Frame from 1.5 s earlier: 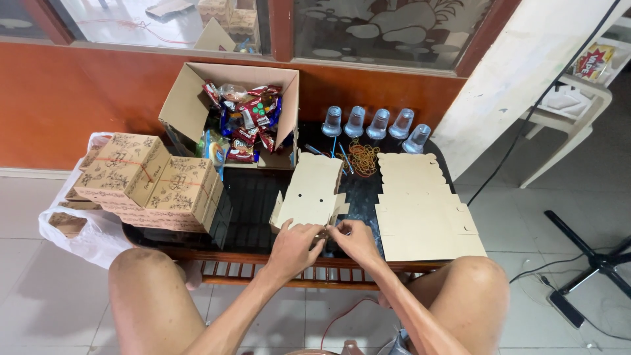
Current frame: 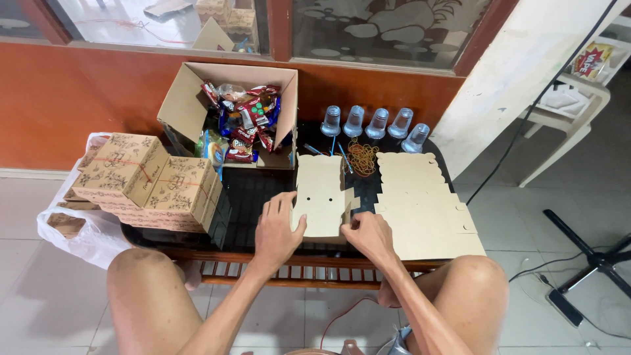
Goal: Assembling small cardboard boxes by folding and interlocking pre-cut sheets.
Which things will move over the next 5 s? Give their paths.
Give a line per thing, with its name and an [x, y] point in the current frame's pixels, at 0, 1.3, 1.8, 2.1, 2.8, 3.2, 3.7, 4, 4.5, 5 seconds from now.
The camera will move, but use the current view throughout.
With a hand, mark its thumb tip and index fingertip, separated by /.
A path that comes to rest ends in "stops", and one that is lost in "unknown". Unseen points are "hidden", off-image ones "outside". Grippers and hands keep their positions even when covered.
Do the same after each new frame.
left hand: [303, 218]/[296, 195] [297, 230]/[288, 243] [300, 247]/[300, 227] [295, 245]/[293, 238] [298, 247]/[295, 244] [298, 245]/[296, 239] [296, 246]/[294, 241] [299, 248]/[294, 244] [307, 224]/[293, 204] [300, 224]/[300, 227]
right hand: [349, 228]/[351, 236] [346, 234]/[355, 244] [340, 249]/[339, 234] [350, 248]/[348, 241] [348, 251]/[353, 254] [348, 249]/[352, 249] [349, 251]/[352, 253] [353, 254]/[357, 252] [338, 222]/[351, 202] [321, 218]/[308, 204]

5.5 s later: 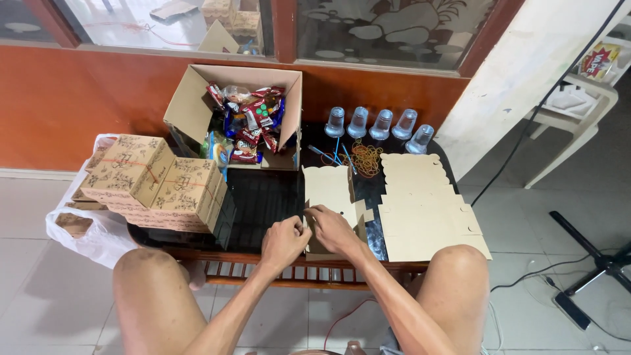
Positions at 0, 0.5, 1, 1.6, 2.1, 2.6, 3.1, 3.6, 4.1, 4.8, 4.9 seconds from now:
left hand: [304, 233]/[301, 239] [307, 235]/[301, 242] [306, 232]/[302, 239] [309, 226]/[304, 231] [311, 224]/[309, 223] stops
right hand: [316, 220]/[304, 212] [318, 219]/[318, 213] [320, 223]/[320, 215] [311, 233]/[314, 225] [315, 231]/[316, 228] [317, 225]/[317, 230] [319, 221]/[317, 220] [314, 221]/[315, 229] [315, 224]/[313, 231] [312, 222]/[311, 218] [312, 224]/[310, 220]

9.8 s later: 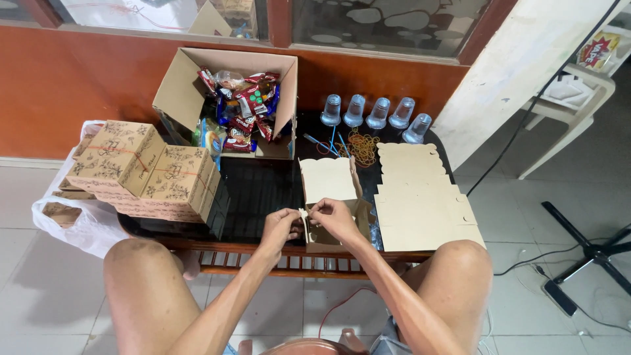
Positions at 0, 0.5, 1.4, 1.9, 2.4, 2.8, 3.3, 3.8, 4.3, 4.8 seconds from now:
small foldable cardboard box: [332, 202] [330, 201] [330, 202] [331, 202] [328, 200] [318, 201] [314, 198] [301, 199] stops
left hand: [301, 214]/[304, 216] [300, 214]/[303, 216] [303, 213]/[305, 215] [304, 212]/[304, 215] [306, 211]/[302, 217] [289, 212]/[285, 219] [338, 240]/[336, 217] [334, 249]/[337, 219] [331, 249]/[333, 234] [324, 247]/[320, 246]
right hand: [310, 215]/[309, 211] [310, 216]/[309, 213] [304, 217]/[301, 216] [312, 216]/[309, 214] [310, 219]/[300, 215] [327, 205]/[320, 201] [351, 213]/[355, 206] [342, 212]/[342, 213] [333, 214]/[335, 208] [332, 221]/[333, 224]

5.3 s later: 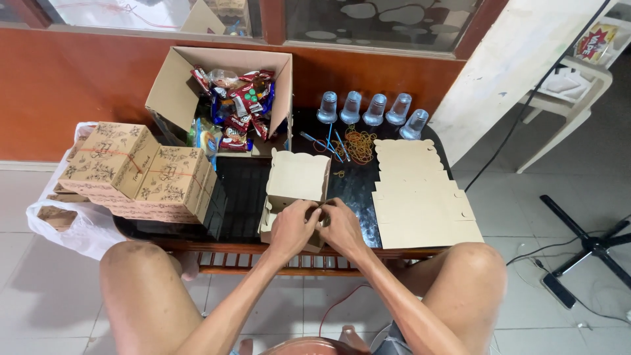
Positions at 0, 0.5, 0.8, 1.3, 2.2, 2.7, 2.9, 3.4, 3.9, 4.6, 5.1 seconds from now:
small foldable cardboard box: [295, 199] [293, 199] [292, 198] [294, 199] [293, 199] [292, 200] [292, 201] [289, 201] [293, 203] [313, 209] [317, 204]
left hand: [318, 211]/[318, 208] [312, 216]/[315, 212] [312, 213]/[315, 211] [315, 218]/[318, 215] [314, 219]/[319, 214] [314, 217]/[316, 210] [314, 217]/[315, 209] [309, 215]/[310, 214] [312, 219]/[312, 215] [290, 197]/[270, 180] [290, 191]/[286, 182]
right hand: [315, 213]/[319, 223] [322, 217]/[330, 206] [323, 213]/[333, 207] [318, 214]/[329, 209] [321, 214]/[328, 212] [319, 213]/[324, 215] [318, 213]/[322, 216] [320, 212]/[319, 216] [322, 217]/[325, 225] [341, 217]/[345, 220] [329, 192]/[337, 188]

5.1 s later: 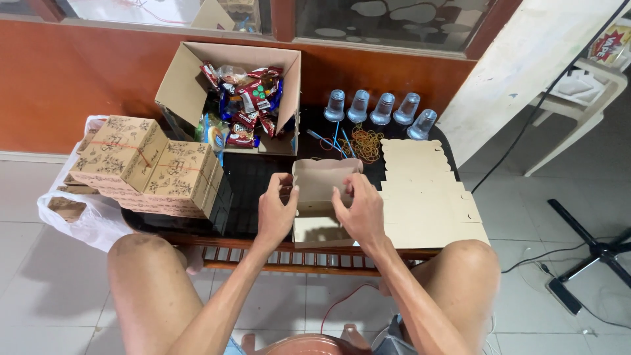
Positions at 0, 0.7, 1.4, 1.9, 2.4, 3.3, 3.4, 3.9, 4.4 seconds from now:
small foldable cardboard box: [323, 202] [344, 214] [342, 212] stops
left hand: [296, 189]/[293, 180] [309, 203]/[311, 196] [308, 196]/[310, 191] [309, 193]/[310, 191] [307, 193]/[309, 192] [306, 193]/[310, 188] [306, 193]/[310, 188] [310, 194]/[307, 183] [311, 201]/[310, 187]
right hand: [336, 191]/[343, 188] [311, 199]/[307, 189] [316, 193]/[315, 192] [314, 194]/[313, 191] [311, 197]/[310, 193] [313, 197]/[313, 193] [312, 197]/[312, 193] [315, 192]/[313, 189] [309, 197]/[308, 196]

